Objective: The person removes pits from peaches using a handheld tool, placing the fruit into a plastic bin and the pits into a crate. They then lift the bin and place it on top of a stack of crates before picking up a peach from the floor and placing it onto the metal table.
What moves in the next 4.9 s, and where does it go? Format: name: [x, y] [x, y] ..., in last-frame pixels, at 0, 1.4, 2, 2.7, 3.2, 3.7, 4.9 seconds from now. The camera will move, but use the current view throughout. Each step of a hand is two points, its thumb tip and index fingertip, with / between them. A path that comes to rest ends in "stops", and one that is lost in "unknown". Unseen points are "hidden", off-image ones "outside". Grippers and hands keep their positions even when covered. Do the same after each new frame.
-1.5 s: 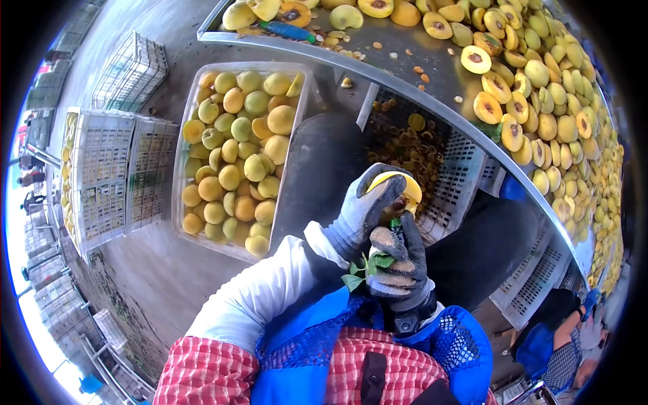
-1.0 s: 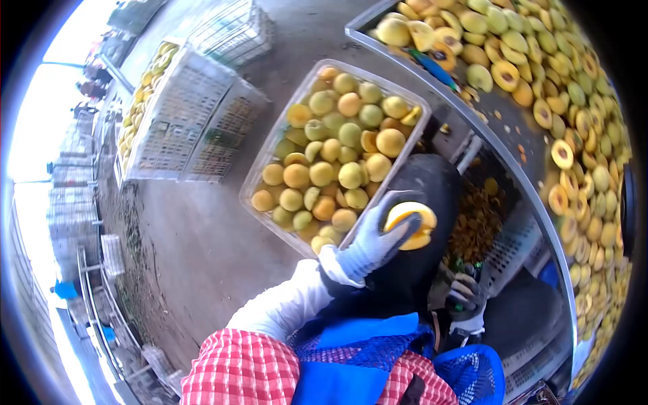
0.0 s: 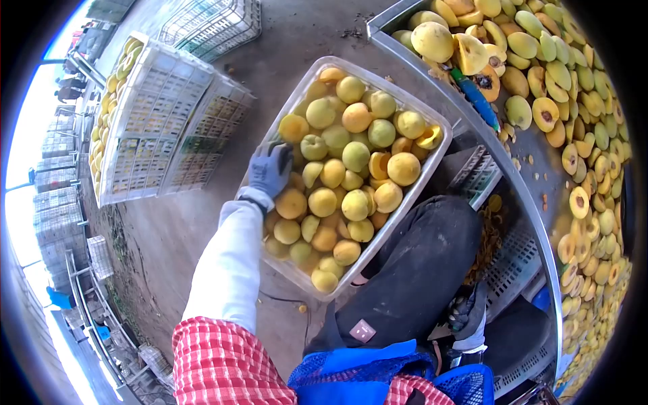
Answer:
green-collared pitting tool: [472, 294] [497, 299] [511, 313] [520, 328] [516, 349] [482, 308] [498, 321]
yellow peach half: [566, 248] [566, 248] [569, 250] [522, 307] [497, 310] hidden hidden
left hand: [292, 157]/[288, 147] [308, 212]/[282, 184] [572, 266]/[578, 240] [545, 309]/[543, 295] [509, 303]/[512, 300] [307, 185]/[298, 157] [308, 248]/[288, 227]
right hand: [482, 284]/[468, 300] [499, 302]/[480, 303] [509, 320]/[501, 307] [516, 333]/[519, 318] [523, 342]/[510, 367] [489, 308]/[473, 311] [506, 319]/[487, 319]

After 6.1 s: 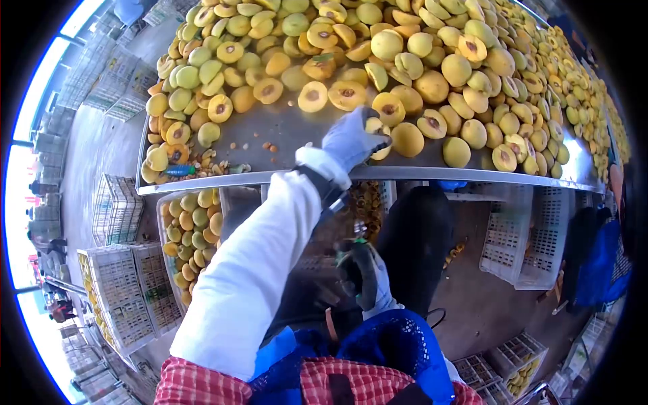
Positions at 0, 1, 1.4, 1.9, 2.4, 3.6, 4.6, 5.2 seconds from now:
green-collared pitting tool: [359, 240] [273, 274] [277, 282] [272, 293] [274, 291] [290, 273] [280, 238] [313, 249]
yellow peach half: [378, 139] [251, 266] [262, 267] [266, 265] [279, 266] [214, 318] hidden hidden
green leaf sprig: hidden [273, 252] [270, 284] [267, 320] [272, 321] [292, 306] hidden hidden
left hand: [388, 143]/[370, 112] [233, 260]/[248, 247] [251, 262]/[257, 252] [266, 268]/[260, 247] [270, 268]/[273, 256] [220, 325]/[200, 319] [212, 294]/[203, 292] [198, 260]/[184, 256]
right hand: [359, 244]/[344, 246] [275, 282]/[275, 270] [271, 290]/[276, 282] [281, 282]/[271, 311] [284, 284]/[274, 312] [303, 266]/[282, 285] [286, 234]/[277, 252] [320, 248]/[304, 266]

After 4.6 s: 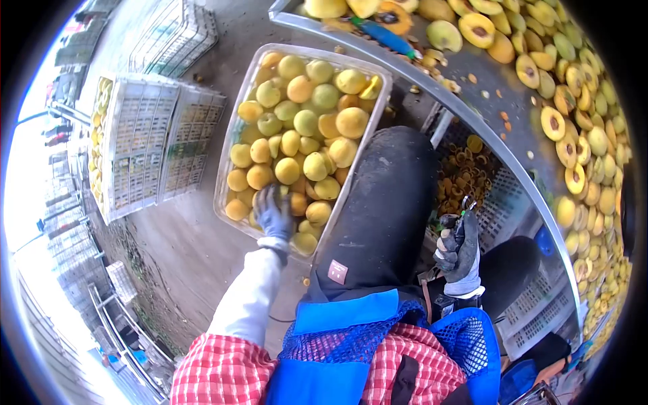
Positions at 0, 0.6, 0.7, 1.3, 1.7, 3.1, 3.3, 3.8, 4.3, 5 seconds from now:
green-collared pitting tool: [464, 214] [482, 248] [484, 250] [520, 255] [498, 261] [447, 245] [440, 250] [480, 245] [497, 207] [481, 281]
yellow peach half: [566, 152] [566, 152] [566, 152] [574, 181] [518, 255] [411, 264] [401, 269] [292, 203] hidden hidden
green leaf sprig: hidden hidden hidden [522, 265] hidden hidden hidden hidden hidden [471, 245]
left hand: [288, 198]/[273, 188] [341, 168]/[322, 151] [453, 154]/[453, 128] [579, 191]/[584, 161] [533, 242]/[529, 230] [414, 263]/[418, 242] [404, 273]/[405, 247] [297, 219]/[292, 200] [300, 179]/[282, 159] [296, 171]/[280, 149]
right hand: [473, 215]/[452, 224] [500, 257]/[477, 262] [504, 261]/[484, 259] [536, 269]/[528, 260] [510, 279]/[512, 268] [425, 270]/[440, 241] [423, 274]/[435, 247] [467, 254]/[479, 241] [481, 214]/[495, 194] [479, 298]/[483, 275]

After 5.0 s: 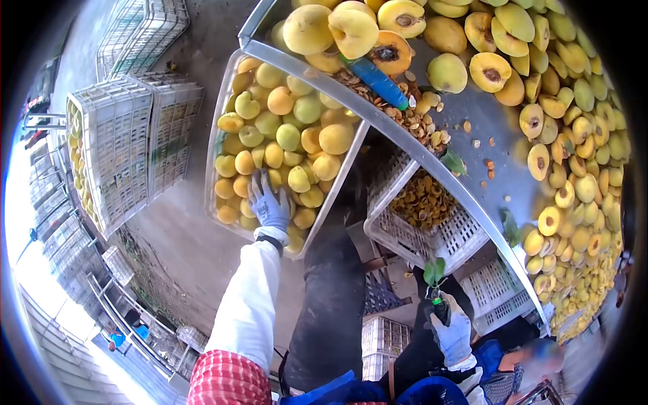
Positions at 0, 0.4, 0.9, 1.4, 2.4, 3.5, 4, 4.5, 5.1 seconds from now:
green-collared pitting tool: [437, 301] [424, 303] [449, 318] [483, 318] [407, 305] [524, 150] [524, 150] [524, 150] [524, 232]
yellow peach half: [539, 161] [539, 161] [539, 161] [538, 182] [418, 303] [283, 207] hidden hidden hidden
green leaf sprig: [434, 270] [408, 273] [423, 287] [488, 311] hidden hidden hidden hidden [532, 233]
left hand: [281, 189]/[264, 170] [302, 166]/[285, 152] [337, 169]/[319, 152] [540, 199]/[543, 169] [419, 301]/[421, 284] [298, 209]/[292, 194] [317, 192]/[310, 174] [410, 276]/[412, 256] [547, 144]/[536, 107]
right hand: [432, 316]/[440, 296] [417, 314]/[421, 298] [448, 330]/[443, 315] [491, 335]/[490, 323] [410, 324]/[413, 314] [415, 277]/[425, 259] [373, 305]/[380, 303] [548, 183]/[565, 185] [530, 259]/[536, 246]

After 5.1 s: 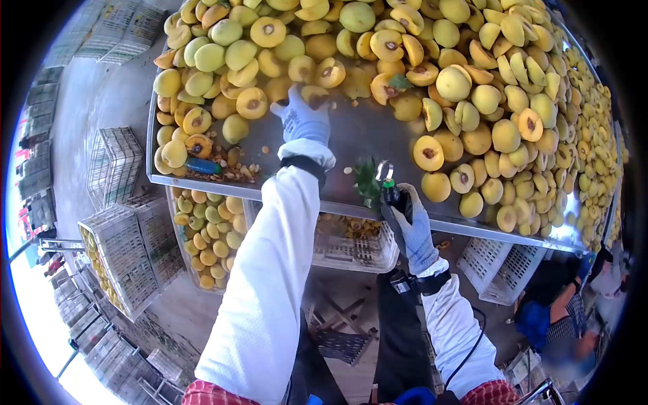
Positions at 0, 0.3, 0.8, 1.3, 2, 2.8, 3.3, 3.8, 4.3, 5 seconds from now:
green-collared pitting tool: [389, 185] [393, 205] [344, 265] [326, 295] [352, 163] hidden hidden hidden hidden hidden
white plastic bin of peaches: [208, 235] [208, 235] [208, 235] [208, 235] [208, 235] [191, 231] [225, 222] [200, 233] [208, 263] [209, 274]
yellow peach half: [313, 97] [348, 160] [332, 251] [323, 277] [235, 240] hidden hidden hidden hidden hidden
green leaf sprig: [368, 182] [371, 248] [338, 298] [310, 337] hidden hidden hidden hidden hidden hidden
left hand: [331, 101]/[298, 88] [354, 161]/[340, 139] [311, 242]/[322, 231] [312, 270]/[318, 263] [241, 244]/[232, 233] [222, 248]/[205, 243] [229, 285]/[231, 286] [237, 285]/[239, 283] [216, 300]/[216, 297] [221, 306]/[223, 305]
right hand: [389, 207]/[393, 190] [395, 225]/[391, 209] [336, 277]/[344, 262] [327, 290]/[318, 313] [315, 188]/[319, 170] [295, 166]/[296, 152] [296, 164]/[299, 151] [186, 173]/[188, 160] [225, 190]/[233, 183] [217, 211]/[225, 207]

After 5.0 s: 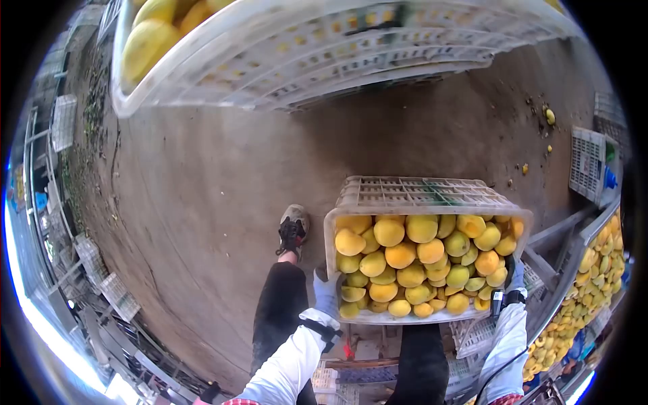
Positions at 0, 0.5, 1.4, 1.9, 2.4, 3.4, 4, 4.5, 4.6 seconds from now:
white plastic bin of peaches: [423, 258] [427, 262] [300, 213] [291, 207] [234, 140] [193, 92] stops
left hand: [340, 273]/[330, 264] [329, 260]/[325, 253] [230, 262]/[196, 252] [294, 284]/[289, 278] [196, 201]/[195, 197] [158, 369]/[157, 344] unknown
right hand: [509, 251]/[505, 250] [505, 246]/[498, 242] [412, 268]/[391, 258] [397, 274]/[390, 263] [326, 249]/[313, 235] [367, 397]/[359, 389] [435, 397]/[427, 391] [466, 401]/[459, 399] [464, 386]/[460, 382]

